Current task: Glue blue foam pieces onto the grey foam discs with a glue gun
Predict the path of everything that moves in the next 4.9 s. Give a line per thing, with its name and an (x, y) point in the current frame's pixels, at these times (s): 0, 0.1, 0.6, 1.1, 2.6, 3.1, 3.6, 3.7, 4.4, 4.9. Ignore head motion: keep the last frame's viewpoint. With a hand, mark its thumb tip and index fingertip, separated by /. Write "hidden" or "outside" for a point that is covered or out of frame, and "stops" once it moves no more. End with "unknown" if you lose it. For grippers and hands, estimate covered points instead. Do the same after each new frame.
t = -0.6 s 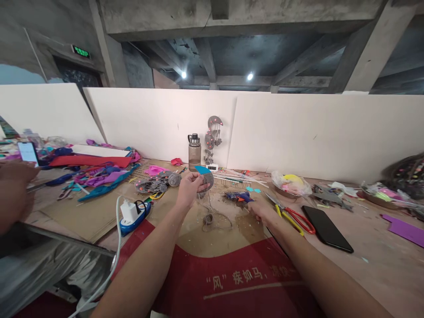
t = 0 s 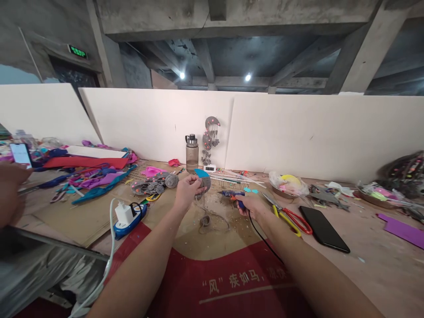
blue hot glue gun: (237, 198) (236, 187) (226, 183) (223, 185) (230, 183) (238, 192) (246, 202) stops
right hand: (233, 194)/(237, 197) (233, 191)/(237, 192) (224, 194)/(226, 189) (223, 197)/(224, 191) (228, 195)/(231, 185) unknown

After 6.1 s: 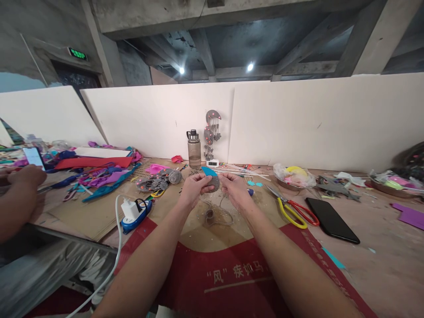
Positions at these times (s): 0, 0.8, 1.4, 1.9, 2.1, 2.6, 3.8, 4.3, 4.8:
blue hot glue gun: (250, 193) (250, 193) (250, 193) (250, 193) (250, 193) (250, 193) (250, 193) (244, 192) (239, 188)
blue foam crescent partly wrapped in grey yarn: (212, 178) (211, 180) (217, 179) (217, 177) (217, 177) (218, 179) (182, 167) (195, 168) (207, 174)
small grey yarn ball with loose strand: (209, 213) (209, 213) (209, 213) (209, 213) (209, 213) (209, 213) (201, 192) stops
left hand: (213, 176)/(209, 180) (211, 177)/(208, 179) (217, 181)/(216, 178) (217, 179)/(213, 179) (216, 178)/(213, 180) (215, 177)/(212, 179) (177, 166)/(175, 168) (190, 167)/(188, 169) (204, 171)/(202, 174)
right hand: (218, 175)/(218, 180) (216, 177)/(218, 180) (222, 178)/(223, 182) (217, 179)/(214, 181) (217, 180)/(214, 182) (220, 177)/(221, 176) (204, 222)/(197, 231) (243, 193)/(248, 198) unknown

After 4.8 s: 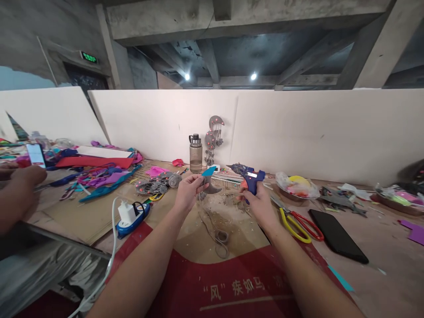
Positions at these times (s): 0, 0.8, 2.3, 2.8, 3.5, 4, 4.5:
blue hot glue gun: (241, 196) (230, 185) (233, 184) (242, 191) (252, 205) stops
blue foam crescent partly wrapped in grey yarn: (209, 179) (211, 179) (209, 177) (210, 178) (212, 179) (214, 183) (216, 184)
left hand: (206, 176)/(203, 180) (210, 178)/(206, 180) (208, 177)/(204, 179) (207, 177)/(205, 179) (210, 180)/(208, 180) (212, 180)/(209, 182) (213, 181)/(210, 183)

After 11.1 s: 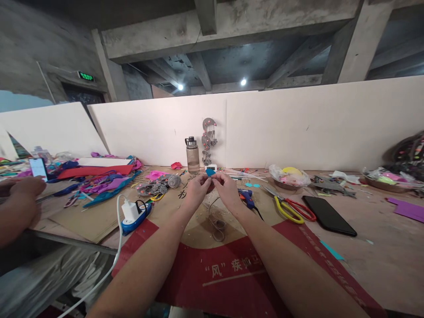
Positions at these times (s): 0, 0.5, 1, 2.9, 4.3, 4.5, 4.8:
blue hot glue gun: (246, 196) (246, 196) hidden hidden (226, 176) stops
blue foam crescent partly wrapped in grey yarn: (211, 178) (208, 177) (183, 170) (198, 170) (204, 173) stops
left hand: (212, 179)/(213, 180) (209, 177)/(207, 178) (183, 169)/(182, 171) (200, 169)/(197, 173) (207, 172)/(205, 176) stops
right hand: (214, 179)/(211, 179) (214, 181)/(213, 180) (216, 170)/(216, 175) unknown

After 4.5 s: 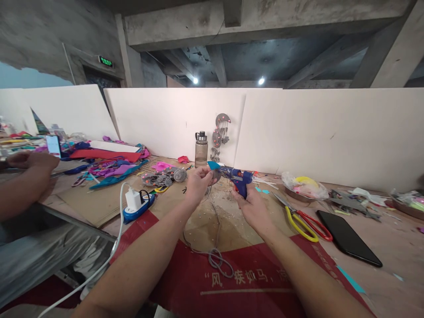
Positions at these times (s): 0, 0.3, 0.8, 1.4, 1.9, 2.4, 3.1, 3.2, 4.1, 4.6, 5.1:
blue hot glue gun: (238, 178) (240, 177) (241, 177) (248, 178) (256, 203) (256, 203) (256, 203) (256, 203) hidden hidden hidden
blue foam crescent partly wrapped in grey yarn: (214, 171) (214, 171) (214, 171) (212, 169) (213, 168) (218, 171) (219, 173) (220, 174) (221, 176) (221, 177) (219, 180)
right hand: (235, 191)/(234, 185) (237, 190)/(236, 185) (238, 190)/(237, 184) (240, 189)/(245, 188) (221, 181)/(227, 180) (223, 177)/(222, 178) (231, 175)/(229, 176) (231, 175)/(229, 176) (228, 174)/(228, 177) (227, 178)/(230, 181) (224, 180)/(231, 182)

